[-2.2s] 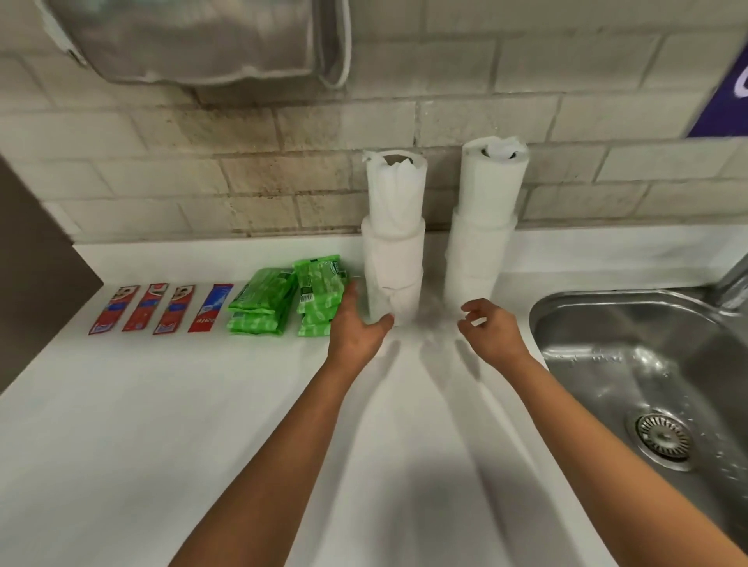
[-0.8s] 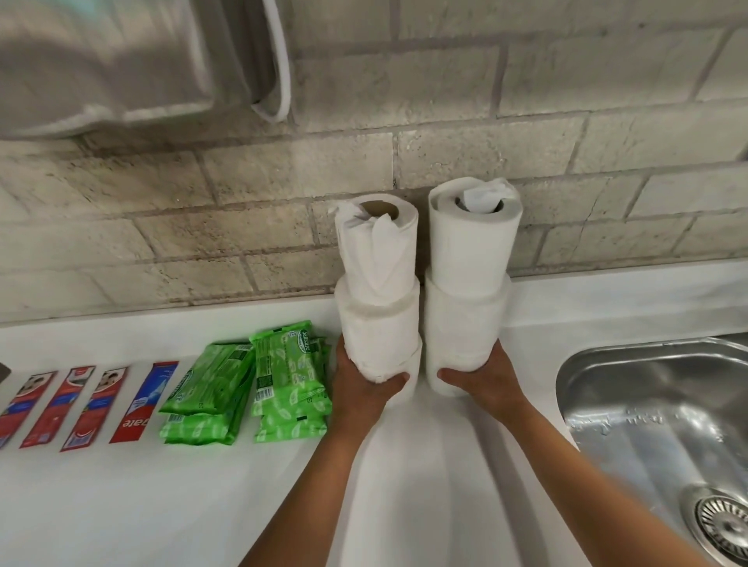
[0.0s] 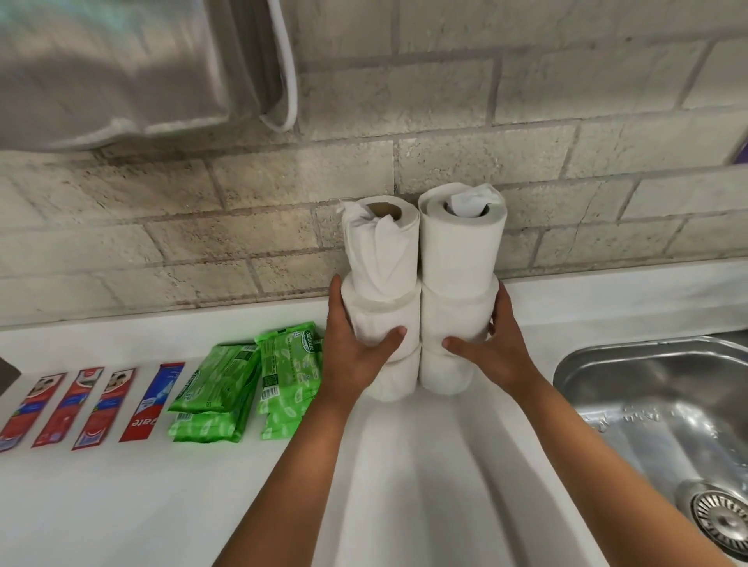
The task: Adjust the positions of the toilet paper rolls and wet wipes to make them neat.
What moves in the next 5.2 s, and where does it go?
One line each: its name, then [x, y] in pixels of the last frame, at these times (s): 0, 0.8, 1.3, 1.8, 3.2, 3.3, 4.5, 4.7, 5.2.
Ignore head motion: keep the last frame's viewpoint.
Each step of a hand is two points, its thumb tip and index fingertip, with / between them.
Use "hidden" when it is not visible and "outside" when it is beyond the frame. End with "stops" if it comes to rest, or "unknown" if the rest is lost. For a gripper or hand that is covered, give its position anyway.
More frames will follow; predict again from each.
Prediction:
left hand: [405, 332]/[345, 278] [396, 290]/[326, 248] [402, 262]/[327, 206] [404, 274]/[346, 222] [409, 348]/[372, 314] [409, 350]/[365, 312] [391, 272]/[349, 236] [387, 276]/[341, 239] [362, 364]/[338, 330]
right hand: [439, 347]/[475, 279] [451, 309]/[503, 256] [445, 269]/[480, 220] [446, 279]/[478, 228] [435, 336]/[471, 294] [433, 337]/[473, 293] [458, 287]/[483, 247] [456, 287]/[483, 247] [477, 314]/[501, 285]

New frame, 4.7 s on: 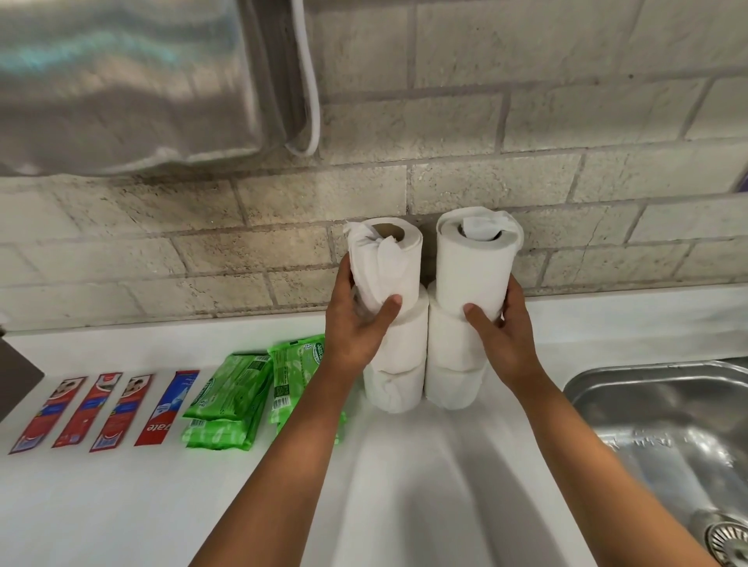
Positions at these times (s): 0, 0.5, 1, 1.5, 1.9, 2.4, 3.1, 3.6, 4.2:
taller stack of green wet wipe packs: [296, 378] [296, 378] [296, 378] [296, 378] [296, 378] [298, 394] stops
left hand: [398, 293]/[355, 256] [371, 378]/[349, 344] [357, 464]/[357, 441] [216, 509]/[225, 480] [200, 465]/[212, 437] [279, 368]/[254, 357] [292, 385]/[280, 361] [296, 398]/[295, 371] [287, 387]/[277, 360]
right hand: [465, 305]/[492, 267] [485, 331]/[508, 304] [442, 444]/[442, 429] [301, 502]/[297, 489] [294, 461]/[293, 443] [320, 401]/[344, 376] [298, 422]/[332, 392] [314, 404]/[303, 392] [321, 395]/[312, 377]

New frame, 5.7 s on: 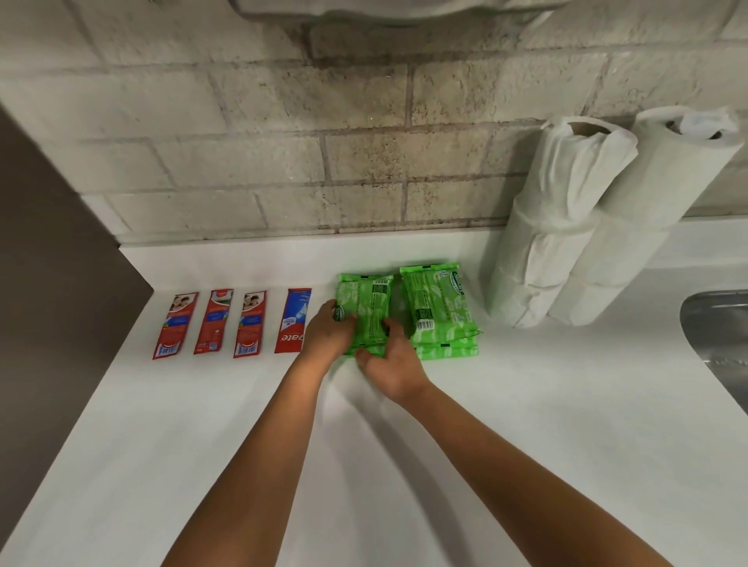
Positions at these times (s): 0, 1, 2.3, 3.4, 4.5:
taller stack of green wet wipe packs: [439, 309] [436, 313] [427, 316] stops
left hand: [353, 313]/[341, 302] [386, 314]/[372, 281] [387, 320]/[361, 275] [389, 297]/[374, 268] [378, 320]/[357, 291]
right hand: [360, 350]/[385, 319] [417, 280]/[410, 260] [397, 300]/[398, 269] [395, 313]/[404, 274] [414, 305]/[428, 306]

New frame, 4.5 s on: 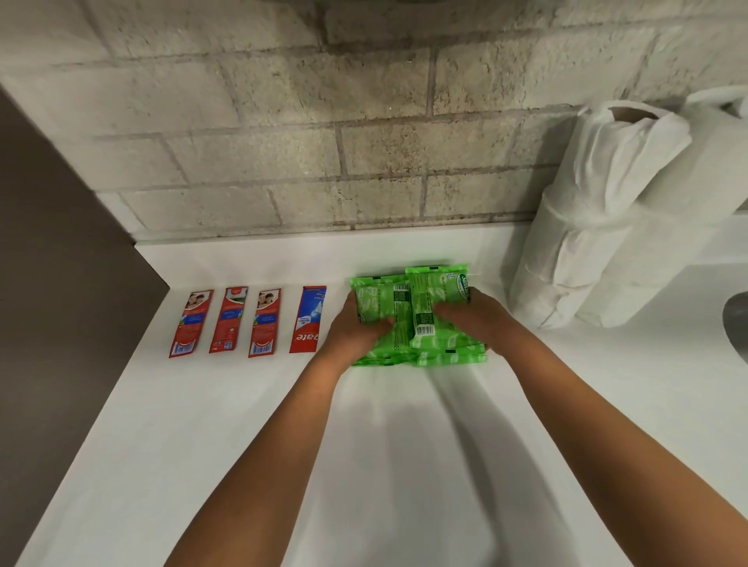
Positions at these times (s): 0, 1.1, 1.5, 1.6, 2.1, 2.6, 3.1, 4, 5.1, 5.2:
shorter stack of green wet wipe packs: [383, 318] [385, 319] [382, 320] [383, 319] [384, 320] [388, 334] stops
left hand: [396, 320]/[373, 290] [407, 321]/[375, 281] [397, 315]/[368, 281] [398, 324]/[371, 285] [400, 328]/[373, 289] [419, 279]/[404, 259] [449, 302]/[424, 261] [448, 298]/[421, 260] [467, 308]/[448, 262] [466, 310]/[450, 263]
right hand: [434, 305]/[448, 306] [428, 314]/[431, 275] [431, 310]/[439, 271] [436, 310]/[447, 271] [438, 317]/[448, 274] [454, 365]/[464, 303] [477, 351]/[475, 326] [484, 352]/[468, 320] [458, 350]/[463, 341] [456, 349]/[463, 341]

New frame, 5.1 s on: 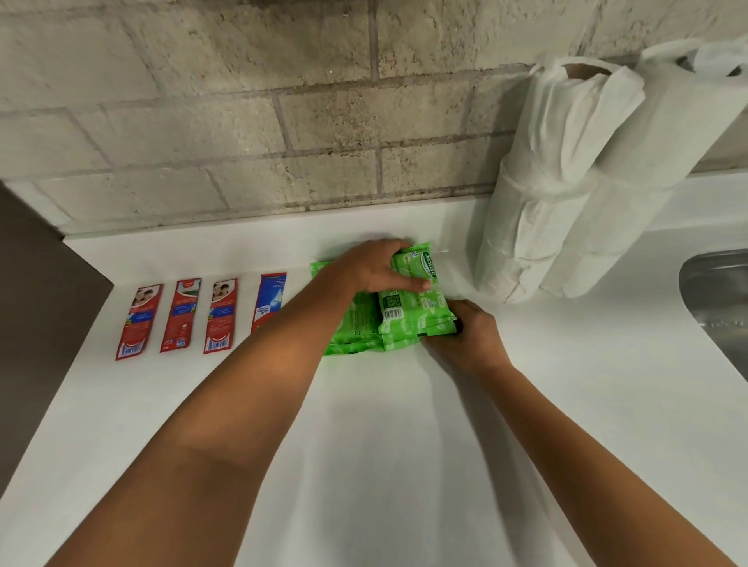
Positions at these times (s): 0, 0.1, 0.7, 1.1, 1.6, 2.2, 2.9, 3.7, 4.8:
shorter stack of green wet wipe packs: [353, 320] [353, 320] [347, 304] stops
blue and red toothpaste sachet: [269, 300] [269, 300] [269, 300] [269, 300] [269, 300] [269, 300] [269, 300] [261, 305] [252, 313]
left hand: [429, 288]/[411, 241] [429, 289]/[412, 242] [352, 295]/[323, 266] [351, 296]/[320, 267] [322, 292]/[307, 277] [304, 349]/[301, 322] [169, 413]/[181, 381] [210, 332]/[216, 321] [233, 338]/[230, 315]
right hand: [423, 331]/[428, 321] [421, 330]/[427, 321] [399, 301]/[403, 260] [392, 304]/[402, 261] [406, 293]/[412, 262] [360, 335]/[351, 309] [224, 402]/[224, 378] [224, 361]/[244, 332] [235, 361]/[246, 342]

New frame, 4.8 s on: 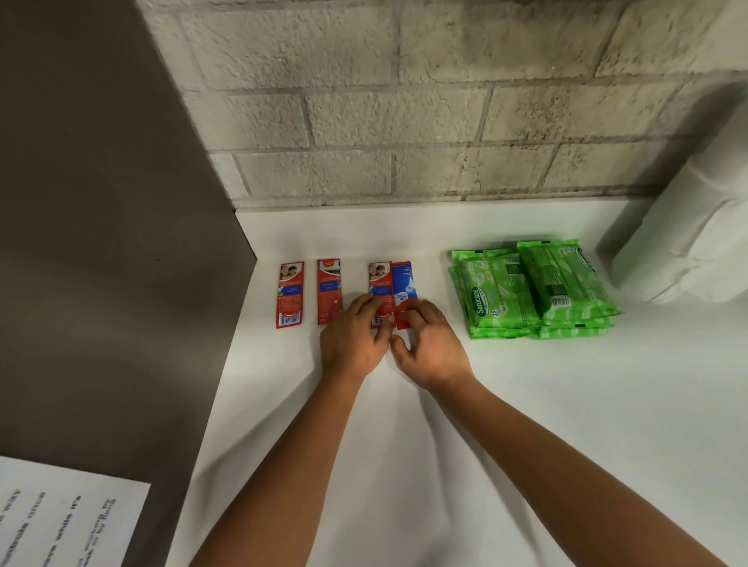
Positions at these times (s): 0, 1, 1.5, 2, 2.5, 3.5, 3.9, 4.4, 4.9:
red toothpaste sachet with round logo: [330, 291] [329, 290] [356, 294] stops
red toothpaste sachet with faces: [290, 295] [290, 295] [290, 295] [290, 295] [290, 295] [325, 294] [329, 294] stops
left hand: [389, 315]/[379, 295] [340, 314]/[329, 300] [359, 318]/[354, 308] [358, 315]/[354, 300] [360, 316]/[354, 300] [326, 322]/[320, 307] [336, 320]/[327, 300] [336, 319]/[328, 300] [342, 321]/[321, 299]
right hand: [395, 337]/[398, 321] [391, 338]/[393, 317] [386, 343]/[384, 322] [385, 343]/[381, 319] [385, 344]/[380, 319] [384, 346]/[383, 319] [383, 346]/[383, 319] [383, 347]/[383, 319] [395, 342]/[391, 322]

